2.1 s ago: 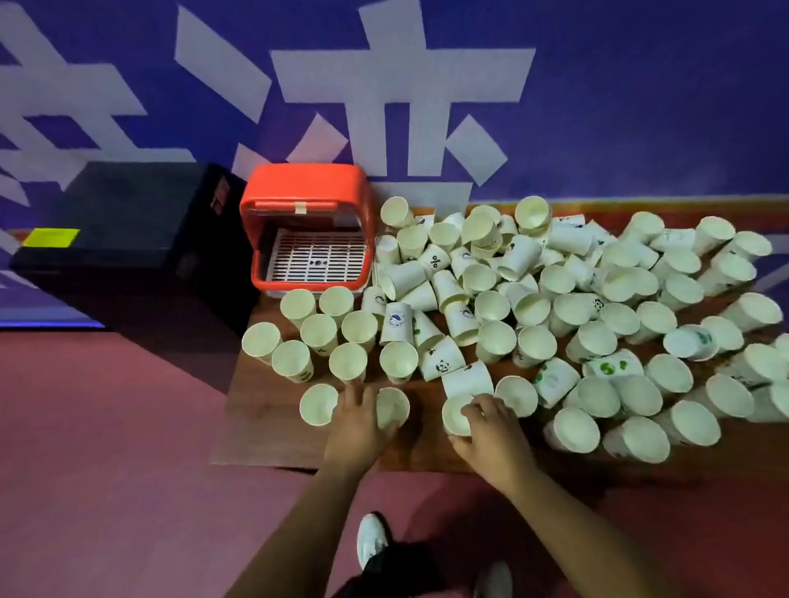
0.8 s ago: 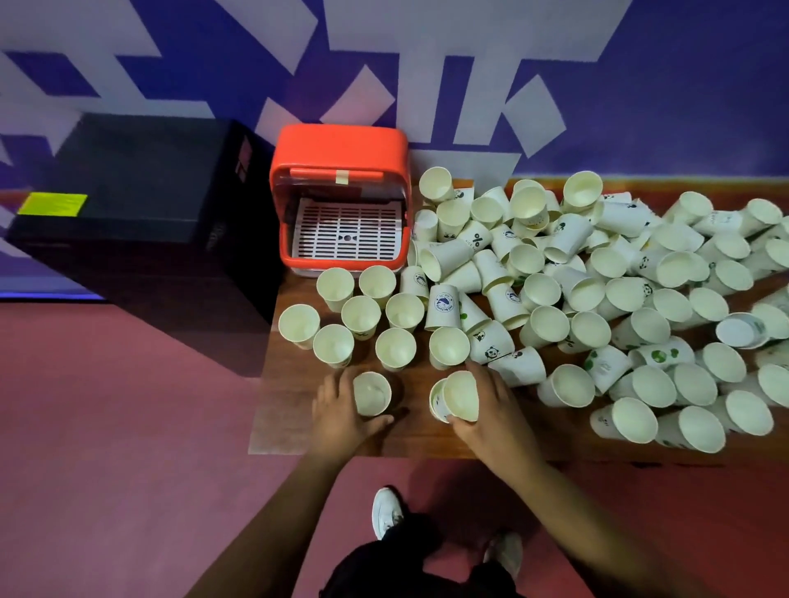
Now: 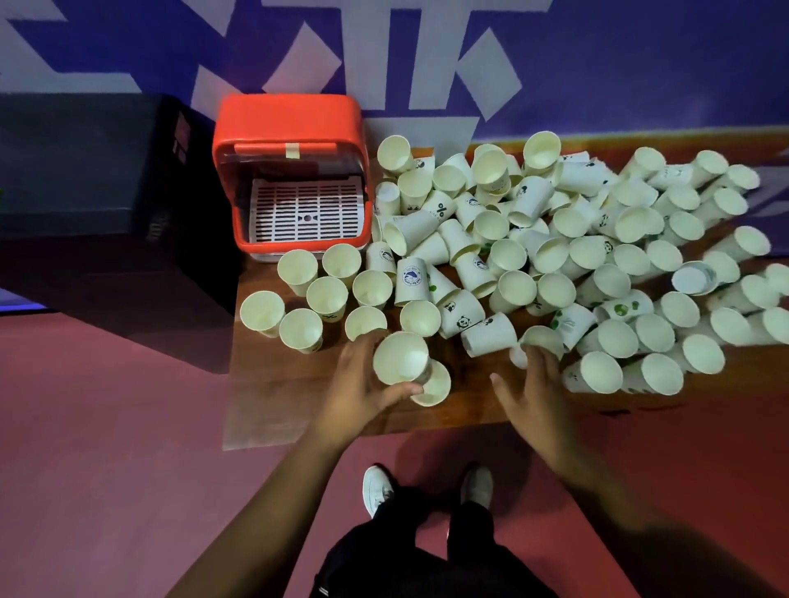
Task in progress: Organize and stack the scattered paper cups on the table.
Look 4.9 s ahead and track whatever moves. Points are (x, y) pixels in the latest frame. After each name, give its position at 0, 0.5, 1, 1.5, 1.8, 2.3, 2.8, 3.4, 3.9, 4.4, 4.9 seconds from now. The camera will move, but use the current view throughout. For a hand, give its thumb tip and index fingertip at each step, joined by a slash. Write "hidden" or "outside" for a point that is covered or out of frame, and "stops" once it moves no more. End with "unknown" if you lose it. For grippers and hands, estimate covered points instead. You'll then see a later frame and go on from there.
white paper cup: (402, 359) (435, 377) hidden hidden hidden hidden hidden hidden hidden hidden hidden
white paper cup: (539, 346) (537, 346) (526, 347) (496, 345) (471, 365) (452, 371) hidden hidden hidden hidden hidden
white paper cup: (420, 318) (420, 318) (420, 318) (420, 318) (419, 320) (414, 315) (440, 335) (451, 368) hidden hidden hidden
white paper cup: (488, 335) (488, 335) (488, 335) (488, 335) (488, 335) (488, 335) (488, 335) (499, 339) (500, 332) (443, 360) hidden
white paper cup: (365, 324) (365, 324) (365, 324) (365, 324) (365, 324) (365, 324) (365, 324) (365, 324) (365, 324) (371, 326) (389, 318)
left hand: (424, 391)/(395, 336) (450, 408)/(426, 360) (480, 392)/(442, 343) (421, 338)/(407, 314) (407, 345)/(406, 328) (412, 343)/(405, 336) (437, 350)/(431, 353) (451, 394)/(450, 351) (402, 348)/(388, 334) (383, 350)/(353, 317) (399, 332)/(379, 299)
right hand: (493, 379)/(524, 348) (524, 360)/(556, 333) (522, 359)/(545, 330) (493, 361)/(512, 318) (465, 385)/(480, 338) (445, 397)/(460, 341) (498, 341)/(516, 334) (505, 350)/(508, 351) (485, 351)/(493, 345) (432, 390)/(450, 331) (471, 371)/(495, 332)

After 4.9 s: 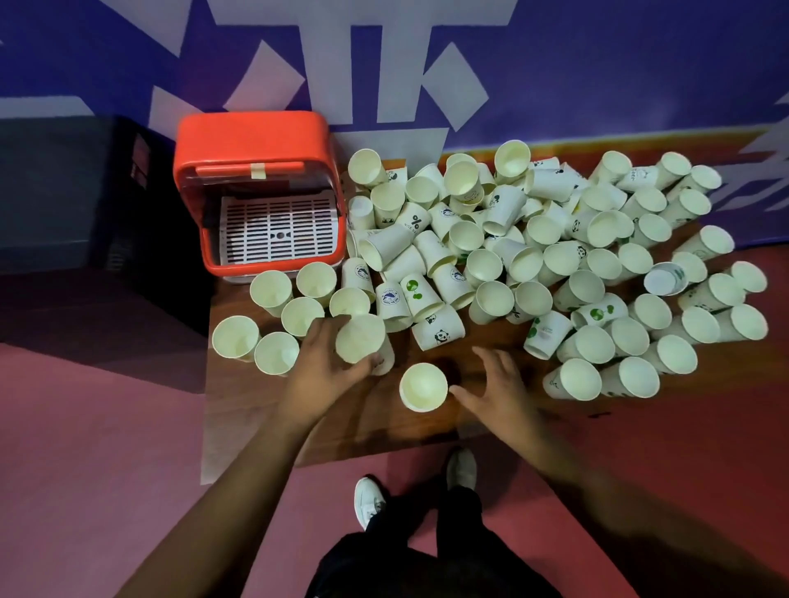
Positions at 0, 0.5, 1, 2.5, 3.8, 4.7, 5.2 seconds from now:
white paper cup: (365, 342) (422, 379) hidden hidden hidden hidden hidden
white paper cup: (349, 303) (349, 303) (349, 303) (377, 301) hidden hidden hidden
white paper cup: (530, 301) (530, 301) (530, 301) (532, 299) (429, 337) (396, 361) hidden
white paper cup: (276, 354) (276, 354) (276, 354) (276, 354) (276, 354) (291, 359) (374, 339)
left hand: (376, 357)/(355, 321) (427, 406)/(413, 356) (413, 336)/(385, 317) (398, 318)/(378, 312) (301, 375)/(253, 364) (312, 372)/(275, 355) (387, 353)/(361, 322)
right hand: (452, 389)/(475, 347) (494, 328)/(501, 306) (498, 322)/(498, 318) (505, 325)/(520, 306) (432, 362)/(441, 360) (395, 394)/(403, 333) (455, 326)/(473, 315)

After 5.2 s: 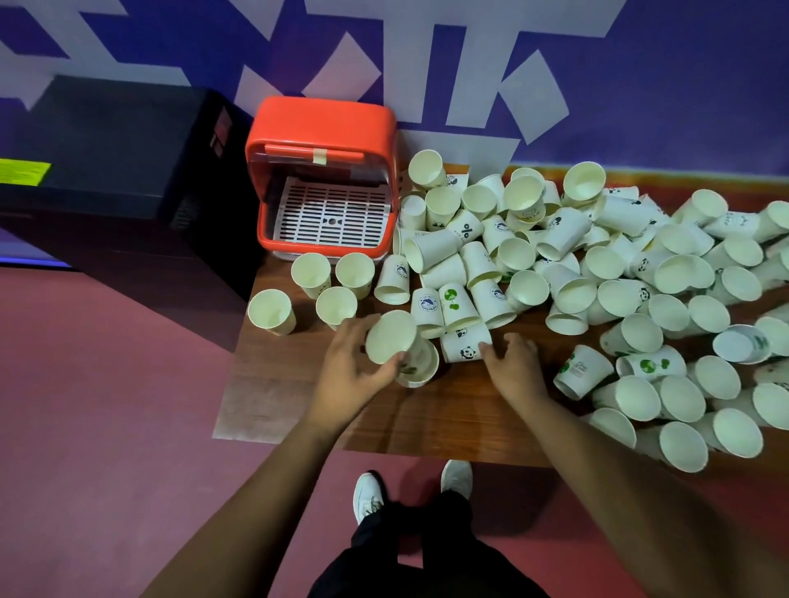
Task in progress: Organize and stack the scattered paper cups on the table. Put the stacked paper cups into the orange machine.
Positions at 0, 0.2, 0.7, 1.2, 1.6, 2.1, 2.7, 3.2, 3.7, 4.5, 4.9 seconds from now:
stack of white paper cups: (419, 365) (419, 365) (419, 365) (419, 365) (419, 365) (419, 365) (419, 365) (416, 349) (418, 349) (283, 361) (232, 365)
white paper cup: (394, 339) (412, 355) hidden hidden hidden hidden hidden hidden hidden hidden hidden
paper cup with panda print: (466, 343) (466, 343) (483, 342) (428, 340) (412, 357) hidden hidden hidden hidden hidden hidden
white paper cup: (337, 307) (337, 307) (337, 307) (338, 306) (341, 305) (403, 317) (429, 337) hidden hidden hidden hidden
paper cup with green print: (583, 371) (583, 371) (583, 371) (583, 371) (583, 371) (527, 337) (517, 355) (481, 306) (428, 345) hidden hidden
left hand: (402, 355)/(385, 320) (422, 375)/(405, 333) (371, 333)/(347, 315) (352, 334)/(314, 303) (353, 322)/(324, 290) (415, 341)/(392, 289) (441, 361)/(421, 309) (444, 373)/(415, 310) (377, 380)/(354, 355) (275, 364)/(264, 333) (212, 365)/(205, 345)
right hand: (483, 344)/(506, 337) (479, 344)/(491, 343) (489, 342)/(496, 345) (416, 365)/(422, 345) (403, 388)/(412, 323) (519, 339)/(546, 322) (519, 339)/(526, 337) (487, 316)/(492, 307) (428, 373)/(427, 317) (293, 304)/(304, 294) (286, 316)/(286, 309)

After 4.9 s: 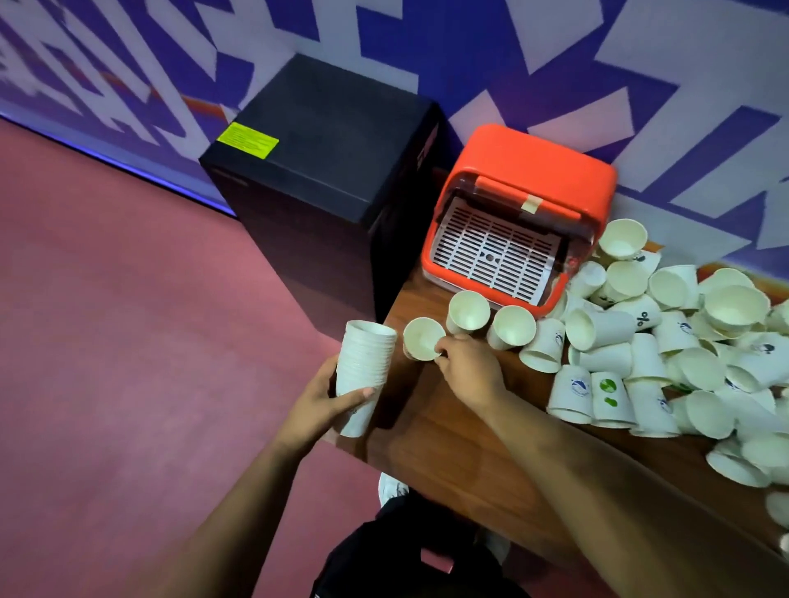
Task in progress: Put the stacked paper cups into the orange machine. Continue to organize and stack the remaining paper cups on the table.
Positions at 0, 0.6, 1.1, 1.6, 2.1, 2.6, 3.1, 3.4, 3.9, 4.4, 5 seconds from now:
stack of white paper cups: (362, 376) (390, 316) (437, 274) (468, 223) (467, 218) (470, 232) (479, 218) (477, 213) (472, 211) stops
white paper cup: (423, 339) (456, 282) (460, 253) hidden hidden hidden hidden hidden hidden hidden hidden
white paper cup: (467, 313) (467, 313) (467, 313) (467, 313) (467, 313) (467, 313) (467, 313) (467, 313) (467, 313) (466, 313) (481, 302)
left hand: (374, 390)/(360, 358) (395, 348)/(386, 307) (435, 311)/(436, 262) (460, 264)/(455, 219) (459, 251)/(459, 213) (460, 258)/(463, 223) (468, 239)/(469, 212) (466, 235)/(470, 209) (457, 236)/(462, 211) (427, 305)/(441, 293) (474, 313)/(478, 272)
right hand: (439, 354)/(438, 344) (477, 284)/(475, 283) (468, 265)/(471, 264) (474, 250)/(484, 215) (470, 247)/(488, 208) (465, 256)/(479, 231) (474, 243)/(487, 227) (477, 241)/(481, 234) (473, 241)/(477, 224) (470, 312)/(486, 275) (482, 313)/(502, 269)

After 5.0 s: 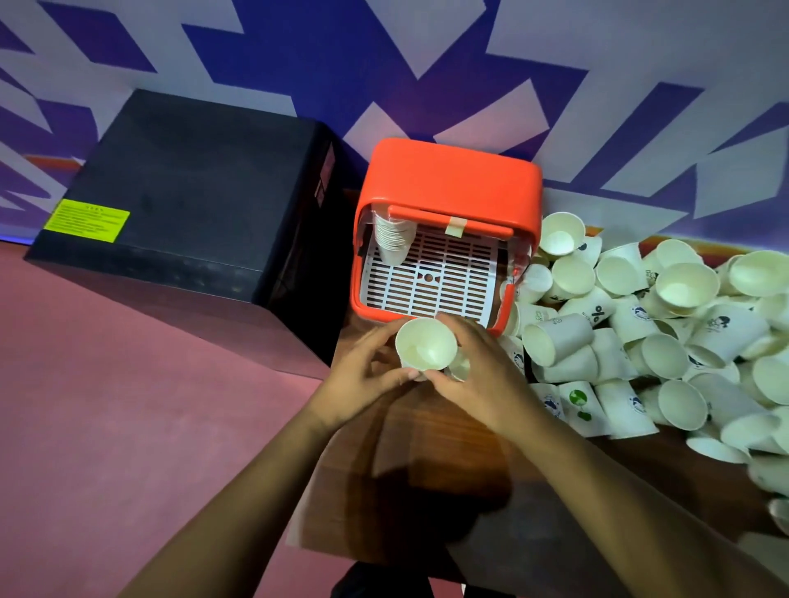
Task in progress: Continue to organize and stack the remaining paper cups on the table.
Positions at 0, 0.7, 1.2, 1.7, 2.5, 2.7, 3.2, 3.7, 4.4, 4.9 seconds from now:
white paper cup: (425, 345) (465, 360) hidden hidden hidden hidden hidden hidden hidden hidden
short stack of white paper cups: (459, 365) (475, 372) (475, 404) (485, 425) (525, 477) (522, 477) (518, 482) (522, 495) stops
white paper cup: (557, 339) (557, 339) (557, 339) (551, 364) (534, 463) (522, 468) (519, 482) hidden hidden hidden
paper cup with blue logo: hidden (547, 420) (547, 420) (547, 420) (547, 420) (547, 420) (547, 420) (547, 420) (553, 423) (544, 477)
paper cup with green print: (583, 408) (583, 408) (583, 408) (583, 408) (583, 408) (583, 408) (583, 408) (583, 408) (569, 426) (576, 413)
left hand: (417, 372)/(411, 319) (456, 377)/(455, 337) (467, 435)/(463, 380) (479, 455)/(478, 401) (515, 506)/(495, 417) (514, 507)/(502, 440) (521, 507)/(516, 453) (541, 452)/(523, 436) (568, 437)/(543, 401) (559, 512)/(552, 444)
right hand: (425, 373)/(437, 314) (468, 381)/(481, 334) (482, 421)/(489, 372) (567, 363)/(546, 323) (563, 445)/(553, 437) (555, 454)/(545, 437) (544, 470)/(531, 441) (612, 486)/(628, 466) (596, 475)/(621, 446) (614, 474)/(648, 430)

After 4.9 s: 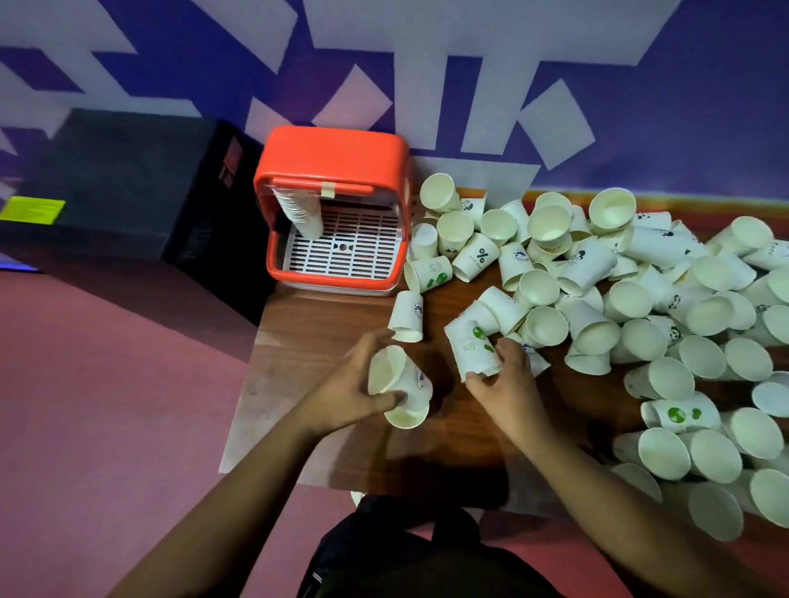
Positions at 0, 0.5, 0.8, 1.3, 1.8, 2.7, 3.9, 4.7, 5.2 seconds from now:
paper cup with blue logo: (399, 376) (413, 402) hidden hidden hidden hidden hidden hidden hidden
paper cup with green print: (473, 349) (462, 361) (428, 386) (410, 409) hidden hidden hidden hidden hidden
paper cup with blue logo: (530, 359) (530, 359) (530, 359) (530, 359) (530, 359) (506, 377) (431, 398) (411, 395) hidden
paper cup with blue logo: (407, 316) (407, 316) (407, 316) (407, 316) (407, 316) (391, 331) hidden hidden hidden
left hand: (402, 396)/(396, 345) (425, 438)/(421, 370) (396, 405)/(393, 354) (399, 427)/(404, 394) (396, 367)/(391, 352) (397, 336)/(380, 323) (388, 399)/(390, 372) (389, 401)/(393, 389) (454, 326)/(444, 316)
right hand: (468, 375)/(500, 340) (475, 366)/(484, 344) (430, 408)/(441, 354) (404, 436)/(408, 370) (466, 375)/(481, 344) (513, 391)/(533, 370) (436, 422)/(446, 364) (418, 416)/(430, 369) (492, 336)/(492, 339)

